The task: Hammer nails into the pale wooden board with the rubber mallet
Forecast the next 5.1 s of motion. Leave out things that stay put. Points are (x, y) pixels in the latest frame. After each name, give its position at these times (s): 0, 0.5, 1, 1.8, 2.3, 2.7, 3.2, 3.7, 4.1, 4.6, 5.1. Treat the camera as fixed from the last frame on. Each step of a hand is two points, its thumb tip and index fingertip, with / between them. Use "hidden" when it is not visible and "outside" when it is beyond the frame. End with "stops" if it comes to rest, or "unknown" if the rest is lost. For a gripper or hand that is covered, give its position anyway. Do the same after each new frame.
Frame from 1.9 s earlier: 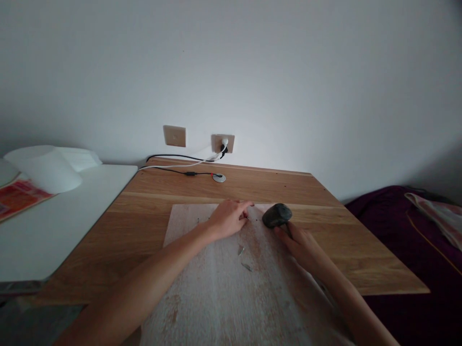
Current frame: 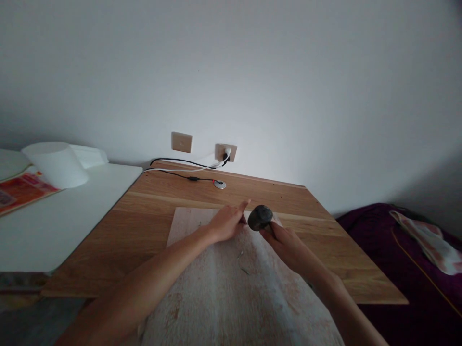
dark rubber mallet: (261, 219) (268, 223) (267, 221) (269, 226) (269, 222) (270, 227) (263, 217) (268, 227) (269, 227) (262, 216) (271, 227)
right hand: (262, 227)/(259, 230) (269, 232)/(266, 238) (266, 230)/(262, 230) (269, 235)/(265, 237) (266, 231)/(264, 235) (270, 237)/(267, 240) (262, 227)/(258, 225) (269, 235)/(267, 240) (269, 237)/(265, 240) (262, 226)/(257, 226) (271, 236)/(269, 242)

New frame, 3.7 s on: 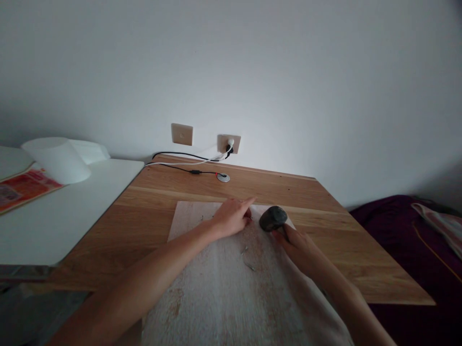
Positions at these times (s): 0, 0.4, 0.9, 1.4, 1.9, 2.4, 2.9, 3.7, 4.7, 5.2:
dark rubber mallet: (274, 221) (276, 221) (268, 210) (278, 221) (273, 210) (273, 208) (283, 220) (282, 222) hidden hidden
left hand: (246, 219)/(257, 198) (246, 218)/(258, 200) (248, 219)/(257, 194) (248, 219)/(258, 194) (247, 219)/(258, 195) (248, 219)/(259, 196) (252, 223)/(261, 200) (249, 256)/(249, 252) (251, 234)/(253, 241) (247, 228)/(254, 236)
right hand: (276, 229)/(273, 234) (276, 231)/(272, 234) (268, 220)/(263, 220) (277, 231)/(276, 237) (272, 222)/(271, 226) (271, 219)/(268, 221) (282, 230)/(281, 236) (283, 232)/(279, 237) unknown

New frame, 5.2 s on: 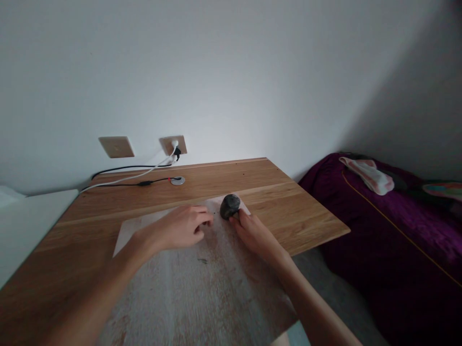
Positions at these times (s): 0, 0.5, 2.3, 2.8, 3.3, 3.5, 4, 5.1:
small metal nail: hidden (193, 223) (213, 210) stops
left hand: (197, 228)/(206, 233) (185, 222)/(192, 223) (209, 212)/(218, 215) (207, 211)/(215, 213) (210, 214)/(217, 213) (210, 214)/(217, 210) (210, 214)/(212, 214) (211, 212)/(216, 212)

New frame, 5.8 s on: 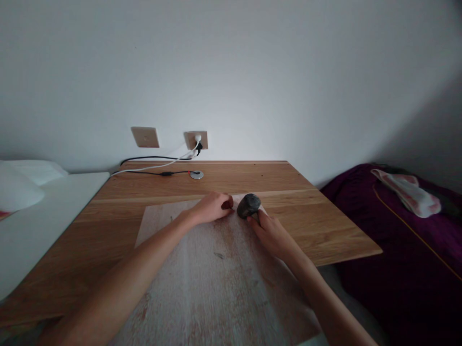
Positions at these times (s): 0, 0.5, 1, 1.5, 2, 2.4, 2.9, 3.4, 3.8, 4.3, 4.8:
dark rubber mallet: (250, 208) (250, 207) (250, 196) (251, 201) (249, 198) (257, 203) (250, 197) (255, 207) stops
right hand: (250, 217)/(247, 216) (250, 217)/(247, 215) (249, 207)/(248, 212) (251, 212)/(251, 218) (247, 210)/(246, 214) (256, 214)/(257, 221) (247, 208)/(248, 213) (256, 215)/(256, 221) stops

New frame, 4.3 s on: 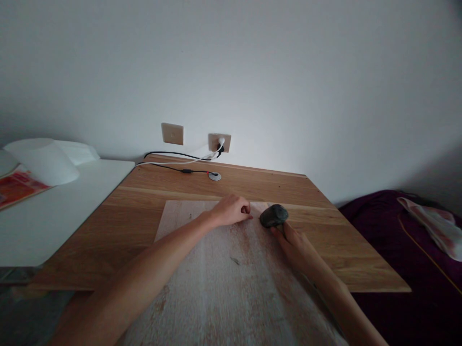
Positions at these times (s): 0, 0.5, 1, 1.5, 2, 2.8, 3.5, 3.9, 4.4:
dark rubber mallet: (275, 218) (275, 218) (273, 218) (268, 208) (268, 208) (267, 206) (280, 218) stops
small metal nail: (235, 260) (235, 260) (235, 260) (235, 260) (235, 260) (235, 260) (235, 260) (248, 244) (264, 226)
left hand: (250, 218)/(247, 217) (247, 215)/(248, 218) (247, 218)/(248, 217) (249, 222)/(248, 214) (244, 217)/(250, 217) (244, 223)/(250, 206) (248, 233)/(252, 227) (236, 264)/(237, 269) (257, 230)/(262, 232)
right hand: (275, 228)/(271, 232) (274, 229)/(270, 232) (272, 226)/(270, 232) (266, 219)/(264, 224) (267, 217)/(267, 223) (264, 216)/(262, 221) (279, 229)/(275, 234) (277, 227)/(276, 232) (272, 228)/(274, 230)

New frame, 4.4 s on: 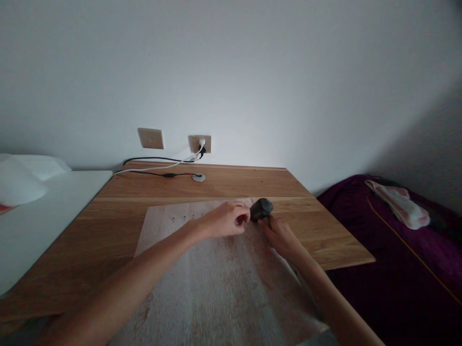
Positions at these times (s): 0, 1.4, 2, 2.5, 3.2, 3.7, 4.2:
dark rubber mallet: (262, 211) hidden (261, 212) (259, 201) (261, 206) (263, 208) (253, 205)
small metal nail: (245, 221) (243, 210) stops
left hand: (239, 226)/(244, 228) (240, 211)/(245, 215) (240, 214)/(244, 205) (240, 216)/(245, 203) (240, 214)/(244, 202) (240, 214)/(244, 200) (239, 214)/(243, 195)

